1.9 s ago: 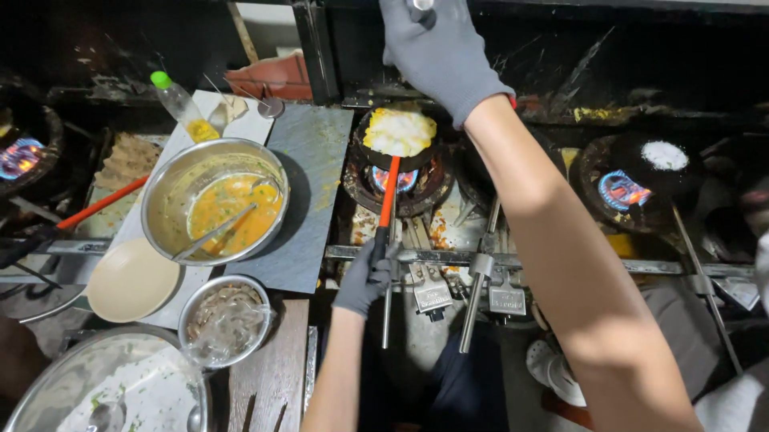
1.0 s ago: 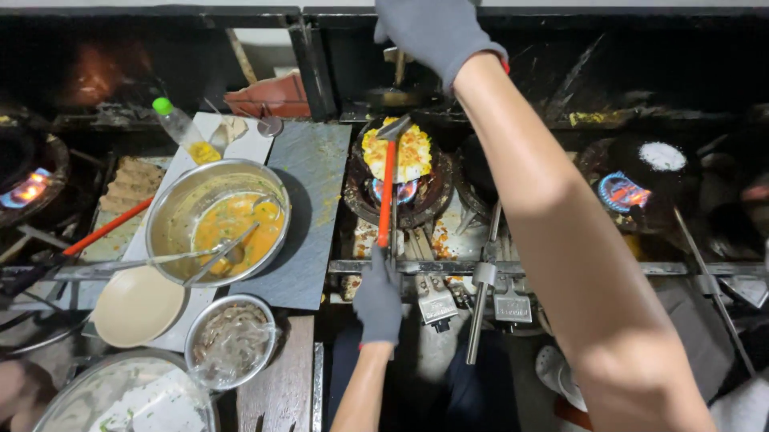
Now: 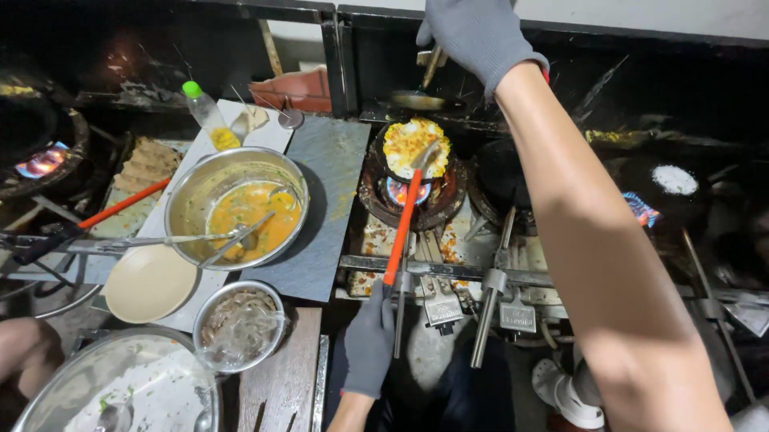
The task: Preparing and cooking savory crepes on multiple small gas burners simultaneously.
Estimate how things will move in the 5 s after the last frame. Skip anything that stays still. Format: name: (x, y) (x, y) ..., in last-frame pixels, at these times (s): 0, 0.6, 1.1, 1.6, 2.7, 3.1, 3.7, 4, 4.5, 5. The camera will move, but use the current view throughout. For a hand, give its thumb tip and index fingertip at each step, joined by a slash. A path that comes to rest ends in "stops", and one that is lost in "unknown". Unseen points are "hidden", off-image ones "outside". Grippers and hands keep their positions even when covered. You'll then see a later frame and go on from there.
orange-handled spatula: (404, 228) (376, 222) (313, 230) stops
black crepe press lid with steel handle: (417, 101) (421, 103) (409, 105) (406, 102) (412, 102) (425, 89) (433, 69) (432, 73) (440, 78) (440, 78)
small steel egg ladle: (244, 234) (244, 234) (244, 234) (240, 207) (215, 201) (305, 146) (408, 118) (385, 116) (406, 130) (374, 143)
left hand: (384, 302)/(375, 280) (370, 301)/(360, 280) (218, 258)/(206, 248) (225, 195)/(231, 201) (169, 199)/(192, 205) (250, 136)/(274, 148) (395, 109)/(395, 116) (376, 114)/(378, 120) (397, 138)/(395, 133) (366, 143)/(369, 149)
right hand: (433, 9)/(436, 33) outside/(434, 32) outside/(442, 6) (459, 6)/outside outside (450, 1)/(447, 15) outside outside outside outside

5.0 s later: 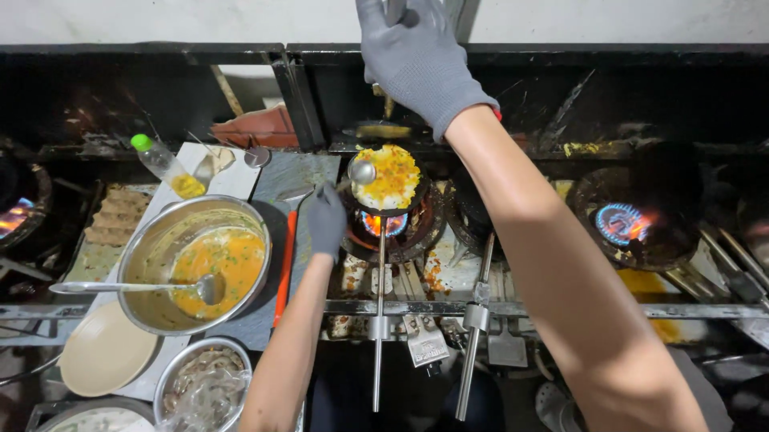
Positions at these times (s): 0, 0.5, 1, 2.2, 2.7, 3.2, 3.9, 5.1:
black crepe press lid with steel handle: (383, 130) (381, 133) (384, 138) (367, 152) (376, 219) stops
small steel egg ladle: (341, 182) (334, 188) (364, 204) (363, 175) (198, 319) (205, 298) stops
left hand: (332, 185)/(336, 189) (323, 188)/(330, 191) (346, 199)/(348, 205) (346, 205)/(350, 195) (175, 354)/(189, 358) outside stops
right hand: (363, 8)/(367, 11) (358, 9)/(379, 52) (371, 31)/(370, 28) (368, 71)/(377, 95) (379, 309)/(377, 303) (371, 385)/(373, 383) (372, 389)/(374, 389) (374, 387)/(368, 375)

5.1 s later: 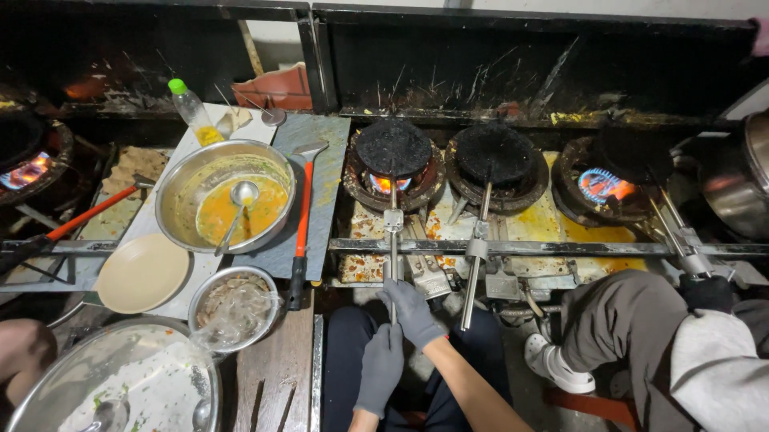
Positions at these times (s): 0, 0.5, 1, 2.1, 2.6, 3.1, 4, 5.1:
orange-handled spatula: (303, 222) (303, 222) (303, 222) (349, 288) (349, 288) (345, 268) (363, 256) (384, 193)
black crepe press lid with steel handle: (393, 149) (393, 150) (393, 147) (395, 150) (393, 151) (392, 148) (379, 147) (389, 120)
left hand: (397, 327)/(396, 336) (397, 328)/(396, 336) (393, 326)/(390, 332) (347, 361)/(342, 352) (346, 359)/(338, 350) (342, 349)/(328, 333) (353, 325)/(344, 312) (382, 226)/(376, 229)
right hand: (387, 298)/(383, 284) (383, 295)/(386, 290) (385, 297)/(386, 290) (383, 295)/(388, 292) (382, 295)/(386, 292) (383, 296)/(388, 294) (372, 303)/(377, 297) (388, 209)/(382, 203)

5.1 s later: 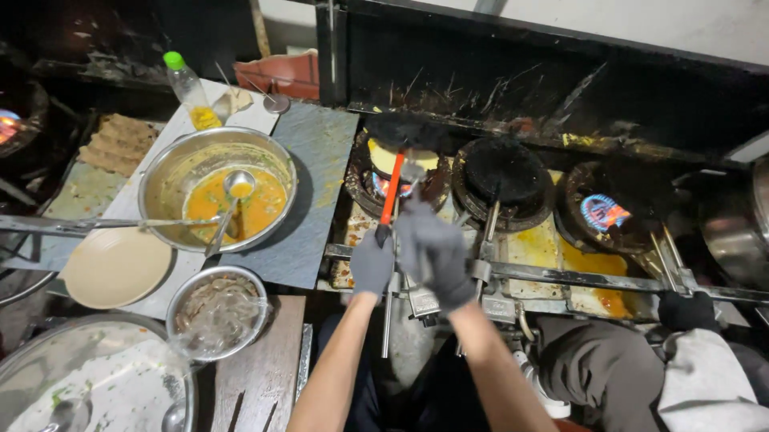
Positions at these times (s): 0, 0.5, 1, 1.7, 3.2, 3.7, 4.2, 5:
orange-handled spatula: (389, 204) (289, 256) stops
black crepe press lid with steel handle: (408, 132) (407, 132) (412, 130) (422, 109) hidden hidden hidden (393, 166)
long steel tongs: (252, 414) (252, 414) (316, 308) (381, 200) hidden outside outside outside
steel batter ladle: (172, 421) (172, 421) (172, 421) (172, 421) (172, 421) (172, 421) (172, 421) outside
left hand: (386, 241)/(379, 243) (275, 370)/(261, 369) unknown
right hand: (404, 234)/(397, 226) (425, 138)/(427, 165) (420, 126)/(422, 158) (425, 79)/(424, 119) unknown

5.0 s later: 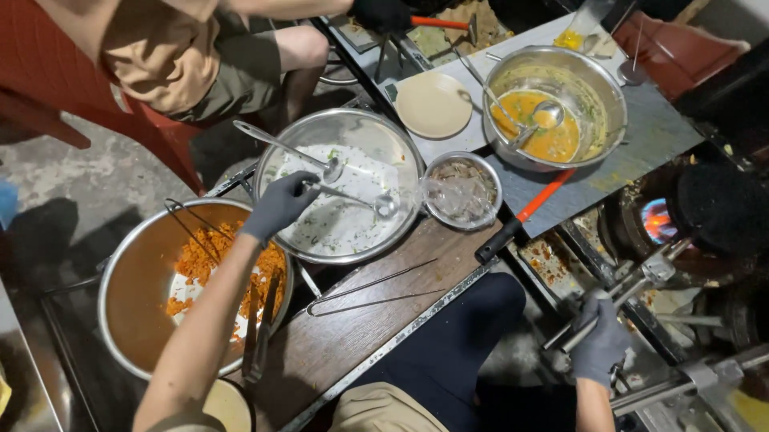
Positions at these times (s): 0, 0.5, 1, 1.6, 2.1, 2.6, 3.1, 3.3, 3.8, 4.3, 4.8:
black crepe press lid with steel handle: (719, 206) (721, 201) (721, 202) (719, 206) (727, 203) (728, 204) (730, 201) (735, 196) outside outside outside
steel batter ladle: (345, 196) (343, 202) (356, 179) (304, 246) (302, 248) (318, 244) (294, 253) (292, 252) (456, 219) (710, 190) (739, 186)
left hand: (317, 193)/(318, 185) (305, 215)/(303, 207) (348, 176)/(349, 169) (270, 249)/(283, 248) (271, 272)/(268, 258) (296, 243)/(309, 243) (253, 268)/(273, 265) (249, 271)/(268, 264) (420, 220)/(433, 211) (704, 178)/(706, 184) (739, 200)/(751, 189)
right hand: (591, 296)/(593, 303) (590, 295)/(592, 303) (588, 294)/(588, 299) (590, 296)/(592, 297) (605, 301)/(600, 309) (616, 300)/(606, 308) (629, 297)/(618, 308) (647, 302)/(635, 308) outside outside outside

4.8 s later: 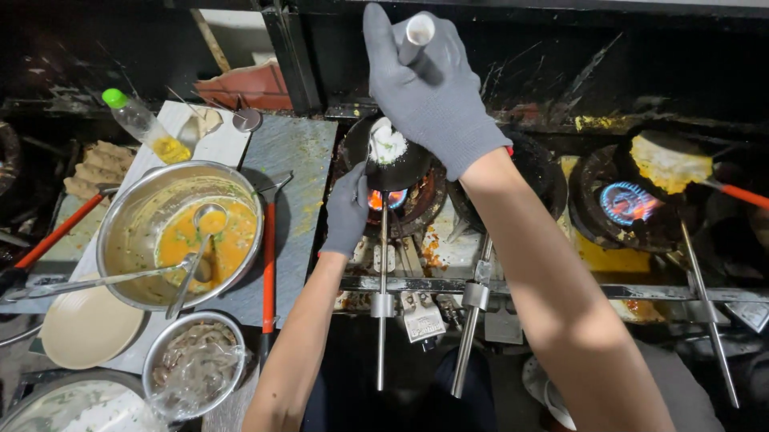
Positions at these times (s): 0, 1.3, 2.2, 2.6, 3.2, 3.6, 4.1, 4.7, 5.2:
black crepe press lid with steel handle: (390, 106) (326, 185) hidden hidden hidden (349, 174) (378, 126) (372, 129) (363, 146)
steel batter ladle: (370, 150) outside outside stops
dark metal tongs: hidden hidden outside outside outside (266, 347) (365, 174) (366, 173) (352, 180)
clump of orange minced filling: hidden hidden hidden outside outside outside (371, 154) (371, 160) (357, 179)
left hand: (363, 178)/(361, 164) outside outside outside outside (266, 365)/(264, 343) (358, 195)/(352, 190) (364, 196)/(357, 198) (355, 209)/(345, 206)
right hand: (371, 15)/(393, 78) (377, 214)/(386, 225) unknown

